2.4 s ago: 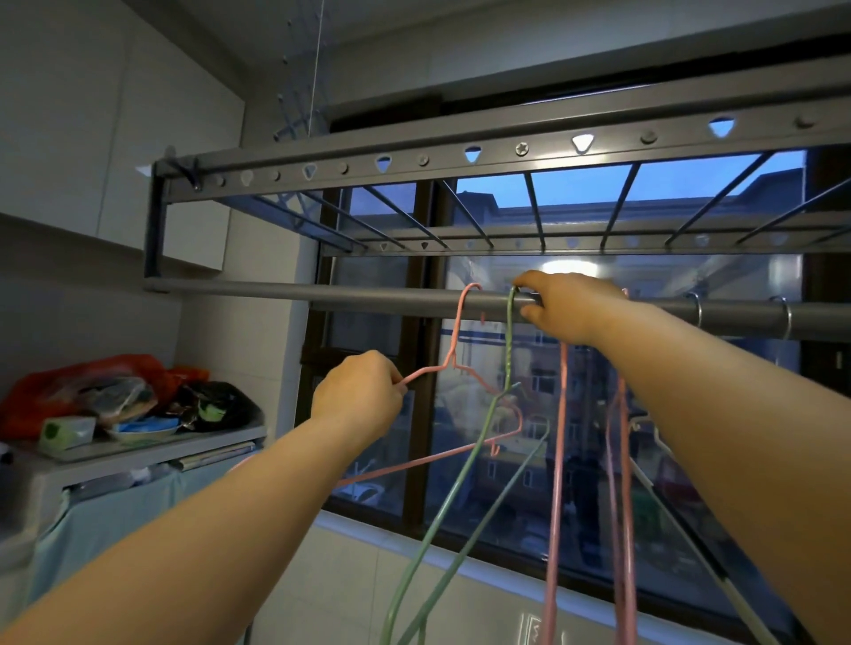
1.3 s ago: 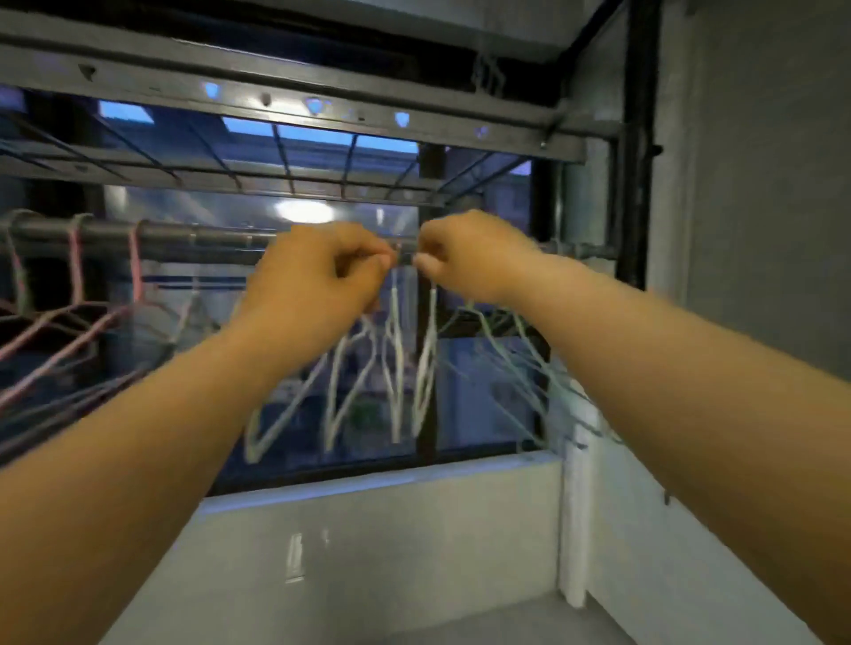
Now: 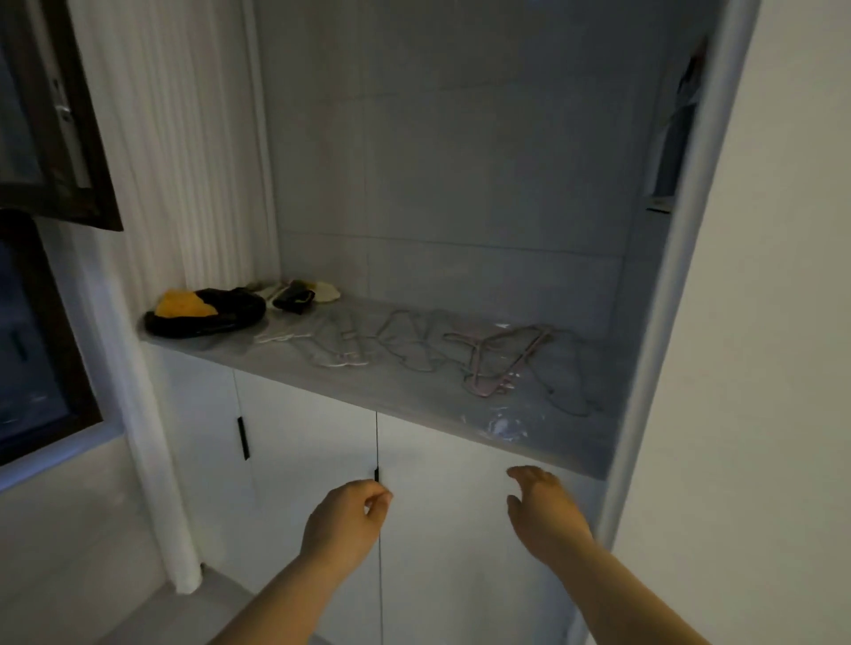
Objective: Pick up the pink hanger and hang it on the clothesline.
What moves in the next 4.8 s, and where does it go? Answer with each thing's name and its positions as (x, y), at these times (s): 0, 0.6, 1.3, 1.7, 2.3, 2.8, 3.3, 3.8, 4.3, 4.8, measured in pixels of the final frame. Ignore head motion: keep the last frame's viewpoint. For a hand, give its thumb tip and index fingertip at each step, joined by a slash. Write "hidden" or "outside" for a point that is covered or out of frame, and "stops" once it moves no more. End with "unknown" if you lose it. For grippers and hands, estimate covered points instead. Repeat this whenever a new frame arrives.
pink hanger: (499, 356) (499, 356) (496, 344) (480, 314) (413, 304) (79, 580) hidden hidden hidden hidden
left hand: (387, 481)/(391, 483) (440, 388)/(441, 392) (455, 373)/(447, 375) (427, 344)/(440, 345) (312, 338)/(327, 347) unknown
right hand: (509, 483)/(506, 454) (502, 412)/(512, 416) (498, 438)/(507, 450) (502, 430)/(508, 443) (439, 373)/(432, 368) (162, 429)/(159, 408) unknown

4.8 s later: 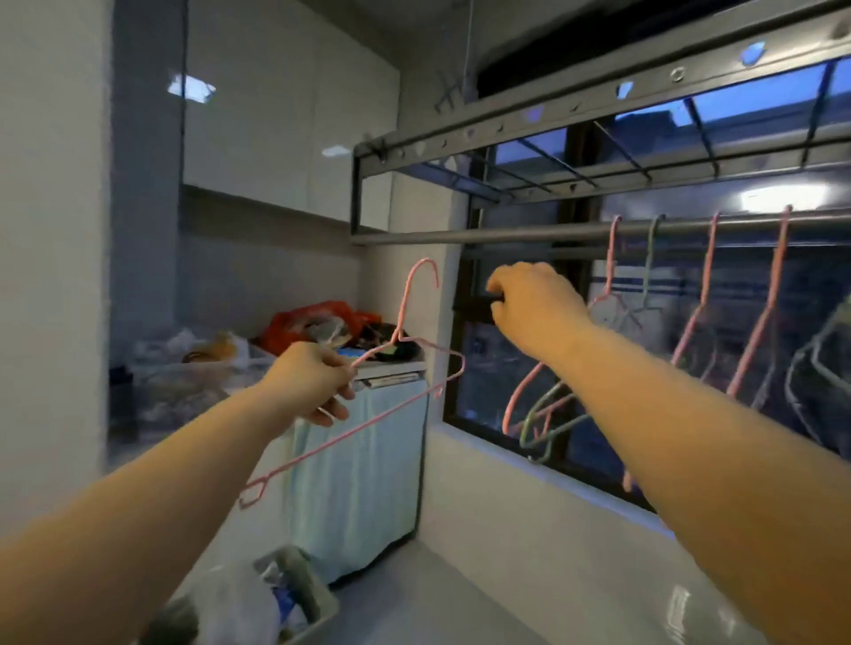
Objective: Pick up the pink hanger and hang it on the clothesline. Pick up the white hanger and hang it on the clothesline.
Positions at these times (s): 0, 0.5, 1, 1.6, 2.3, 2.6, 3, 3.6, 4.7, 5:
pink hanger: (379, 396) (509, 315) (552, 322) (559, 332) (528, 338) stops
left hand: (350, 366)/(356, 377) (487, 284)/(493, 291) (522, 305)/(521, 311) (537, 307)/(534, 318) (741, 250)/(738, 285) unknown
right hand: (498, 294)/(486, 279) (651, 248)/(655, 205) (664, 254)/(658, 211) (662, 256)/(655, 207) outside/(849, 259) outside unknown

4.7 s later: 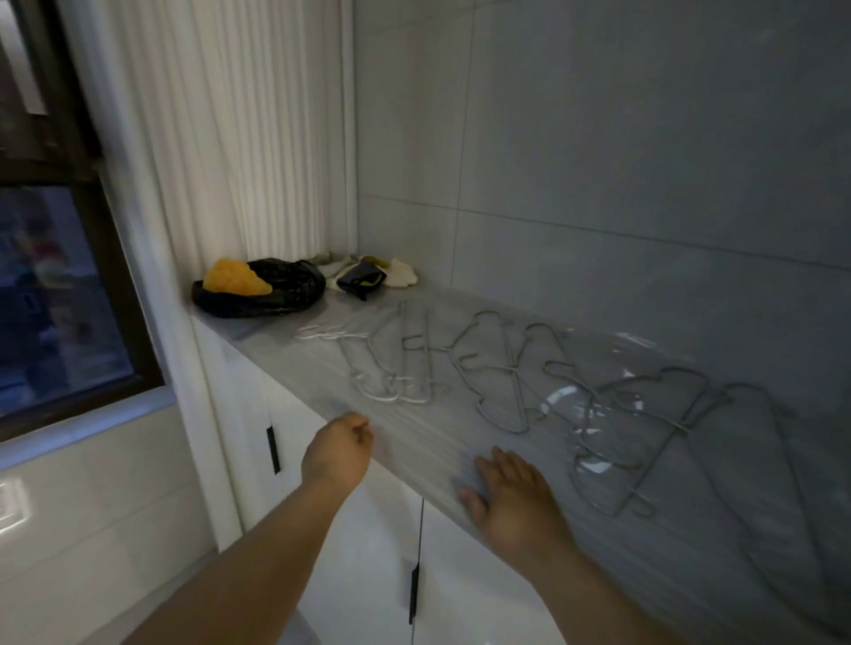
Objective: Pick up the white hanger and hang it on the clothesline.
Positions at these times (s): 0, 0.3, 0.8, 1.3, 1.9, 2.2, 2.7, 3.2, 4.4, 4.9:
white hanger: (376, 354) (376, 354) (363, 370) (360, 367) (210, 405) outside hidden hidden hidden hidden
left hand: (363, 424)/(362, 423) (399, 394)/(381, 399) (355, 425)/(323, 419) (324, 442)/(323, 427) outside unknown
right hand: (462, 476)/(474, 520) (457, 508)/(470, 527) (465, 497)/(476, 503) (457, 474)/(470, 445) (224, 421)/(252, 329) outside unknown

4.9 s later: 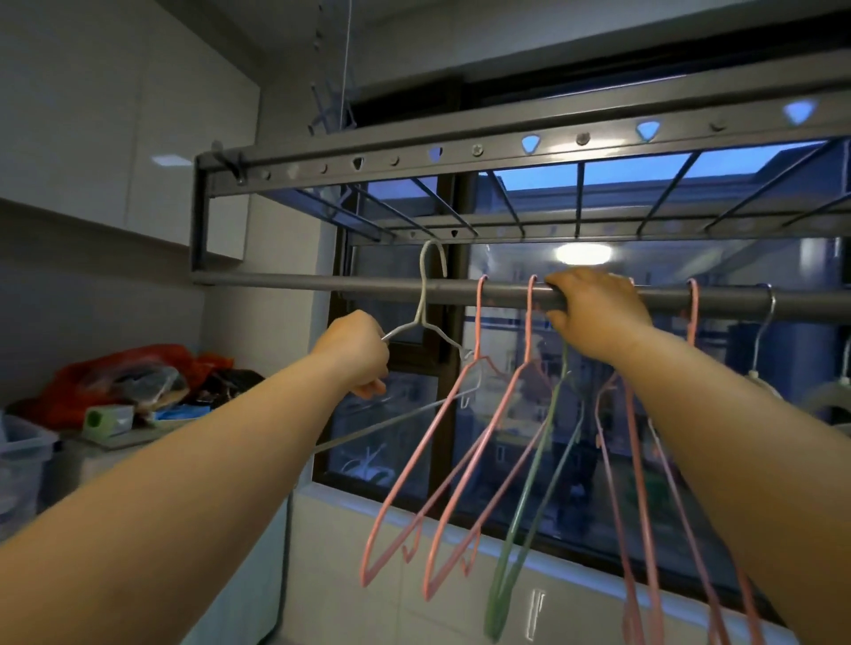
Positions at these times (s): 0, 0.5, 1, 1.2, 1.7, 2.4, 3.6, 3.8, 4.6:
white hanger: (412, 375) (425, 404) (395, 422) stops
left hand: (384, 348)/(386, 353) (395, 381)/(394, 381) (440, 328)/(445, 311) (599, 364)/(633, 372) unknown
right hand: (543, 305)/(542, 274) (539, 315)/(537, 269) (592, 319)/(587, 264) (735, 379)/(709, 350) unknown

